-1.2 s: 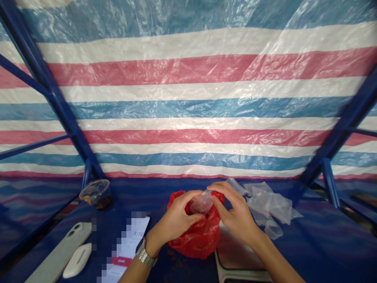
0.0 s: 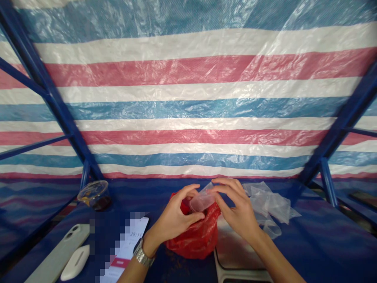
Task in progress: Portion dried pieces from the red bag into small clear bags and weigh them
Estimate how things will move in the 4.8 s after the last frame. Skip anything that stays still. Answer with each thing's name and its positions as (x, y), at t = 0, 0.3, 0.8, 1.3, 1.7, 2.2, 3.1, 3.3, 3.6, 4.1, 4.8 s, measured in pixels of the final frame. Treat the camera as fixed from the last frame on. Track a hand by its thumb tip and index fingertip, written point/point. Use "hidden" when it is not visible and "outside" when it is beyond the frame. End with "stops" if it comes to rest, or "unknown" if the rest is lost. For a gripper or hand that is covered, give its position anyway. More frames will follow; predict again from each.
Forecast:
small clear bag: (202, 199) (234, 174) (235, 194) hidden hidden hidden hidden hidden hidden hidden hidden
small clear bag: hidden hidden hidden hidden (214, 198) (214, 200) (212, 177) (199, 191) (202, 189) (196, 195) (193, 200)
left hand: (204, 215)/(199, 186) (190, 195)/(189, 181) (184, 199)/(191, 193) (174, 205)/(189, 196) (172, 202)/(188, 194) (174, 197)/(188, 194) (199, 203)/(203, 198) (199, 201)/(201, 187) (203, 201)/(202, 199) (201, 199)/(199, 205) (191, 188)/(202, 206)
right hand: (217, 192)/(212, 192) (245, 175)/(244, 175) (240, 187)/(236, 176) (215, 205)/(209, 210) (219, 197)/(221, 201) (219, 201)/(216, 196) (220, 184)/(218, 180) (207, 195)/(206, 192) (204, 200)/(202, 200) (204, 201)/(203, 204) (203, 203)/(202, 206)

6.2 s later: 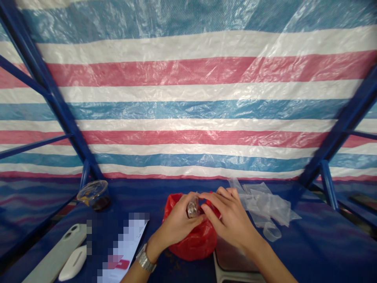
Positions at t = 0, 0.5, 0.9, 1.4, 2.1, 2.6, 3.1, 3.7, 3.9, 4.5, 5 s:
red plastic bag of dried pieces: (192, 233) (192, 233) (192, 233) (192, 233) (192, 233) (192, 233) (190, 224) (192, 224) (189, 216) (186, 208) (191, 201)
small clear bag: (193, 206) (196, 210) (197, 208) (196, 206) (197, 203) (230, 180) (233, 190) hidden hidden hidden hidden
left hand: (207, 216)/(204, 202) (205, 222)/(205, 212) (203, 222)/(206, 201) (202, 222)/(204, 196) (203, 217)/(204, 195) (188, 196)/(186, 183) (181, 199)/(182, 194) (182, 201)/(181, 182) (176, 194)/(174, 181) (172, 195)/(173, 194) (165, 184)/(171, 184)
right hand: (203, 206)/(199, 199) (203, 211)/(200, 212) (204, 210)/(201, 211) (205, 210)/(202, 210) (207, 204)/(205, 205) (244, 176)/(244, 182) (213, 202)/(211, 184) (206, 205)/(200, 194) (211, 195)/(205, 191) (210, 201)/(205, 201) (217, 189)/(220, 194)

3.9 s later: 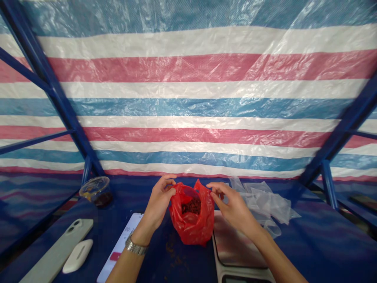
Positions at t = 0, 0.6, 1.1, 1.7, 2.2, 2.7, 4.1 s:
red plastic bag of dried pieces: (192, 213) (188, 205) (194, 198) (192, 204) (193, 203) (197, 204) (196, 196)
left hand: (177, 192)/(176, 179) (173, 192)/(174, 192) (166, 182)/(172, 182) (167, 185)/(172, 179) (168, 198)/(182, 182) (174, 202)/(184, 201) (186, 195)/(191, 186)
right hand: (212, 193)/(206, 189) (211, 199)/(206, 199) (219, 187)/(222, 192) (213, 203)/(206, 202) (219, 202)/(202, 197) (229, 207)/(209, 200) (227, 200)/(221, 198)

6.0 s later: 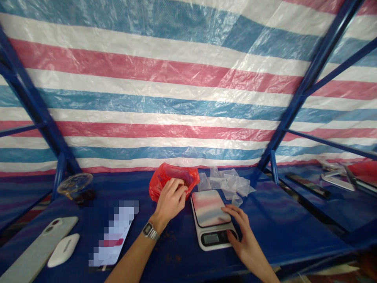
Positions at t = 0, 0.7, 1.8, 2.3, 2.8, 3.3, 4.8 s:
red plastic bag of dried pieces: (173, 182) (174, 182) (174, 182) (174, 181) (174, 182) (174, 181) (166, 191)
left hand: (183, 189)/(188, 192) (182, 188)/(187, 192) (182, 189)/(187, 193) (182, 189)/(187, 193) (182, 190)/(187, 193) (182, 189)/(187, 193) (201, 203)/(201, 195)
right hand: (231, 232)/(223, 210) (236, 234)/(226, 212) (236, 235)/(224, 212) (236, 236)/(223, 212) (235, 233)/(227, 209) (235, 234)/(225, 214) (201, 198)/(199, 196)

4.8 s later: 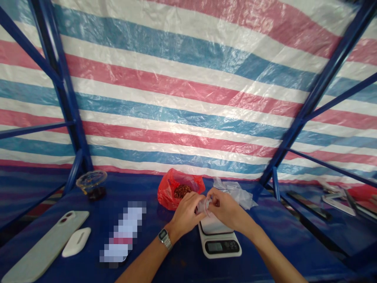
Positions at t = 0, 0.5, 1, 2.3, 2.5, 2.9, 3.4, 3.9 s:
small clear bag: (203, 206) (176, 183) (171, 184) (172, 184) (176, 186) (177, 187) (178, 189) (172, 185)
small clear plastic scoop cup: hidden (240, 211) (187, 180) (185, 188) (188, 187) (184, 184) (180, 186) (184, 181)
left hand: (206, 210)/(207, 202) (180, 179)/(178, 177) (175, 180)/(172, 179) (173, 186)/(172, 179) (175, 189)/(177, 181) (177, 189)/(180, 182) (184, 188)/(181, 183) (176, 181)/(174, 180)
right hand: (208, 204)/(206, 202) (238, 215)/(239, 206) (189, 184)/(184, 177) (184, 192)/(181, 188) (189, 190)/(185, 185) (186, 190)/(181, 184) (187, 186)/(177, 186) (188, 185)/(181, 181)

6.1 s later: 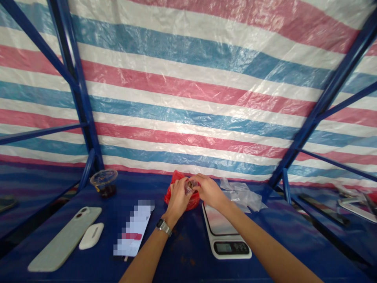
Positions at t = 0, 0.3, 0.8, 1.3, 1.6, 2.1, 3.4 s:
small clear bag: (188, 188) (186, 188) (179, 182) (171, 184) (167, 183) (167, 182) (184, 187)
small clear plastic scoop cup: (193, 184) (190, 184) (195, 183) (184, 189) (184, 191) (184, 191) (189, 184)
left hand: (191, 190)/(189, 180) (193, 188)/(187, 177) (184, 181)/(180, 176) (176, 182)/(173, 181) (173, 180)/(170, 180) (173, 178)/(170, 179) (188, 188)/(187, 180)
right hand: (196, 188)/(188, 183) (197, 187)/(185, 183) (198, 186)/(191, 183) (188, 191)/(183, 190) (187, 195)/(179, 193) (182, 195)/(176, 192) (193, 185)/(184, 184)

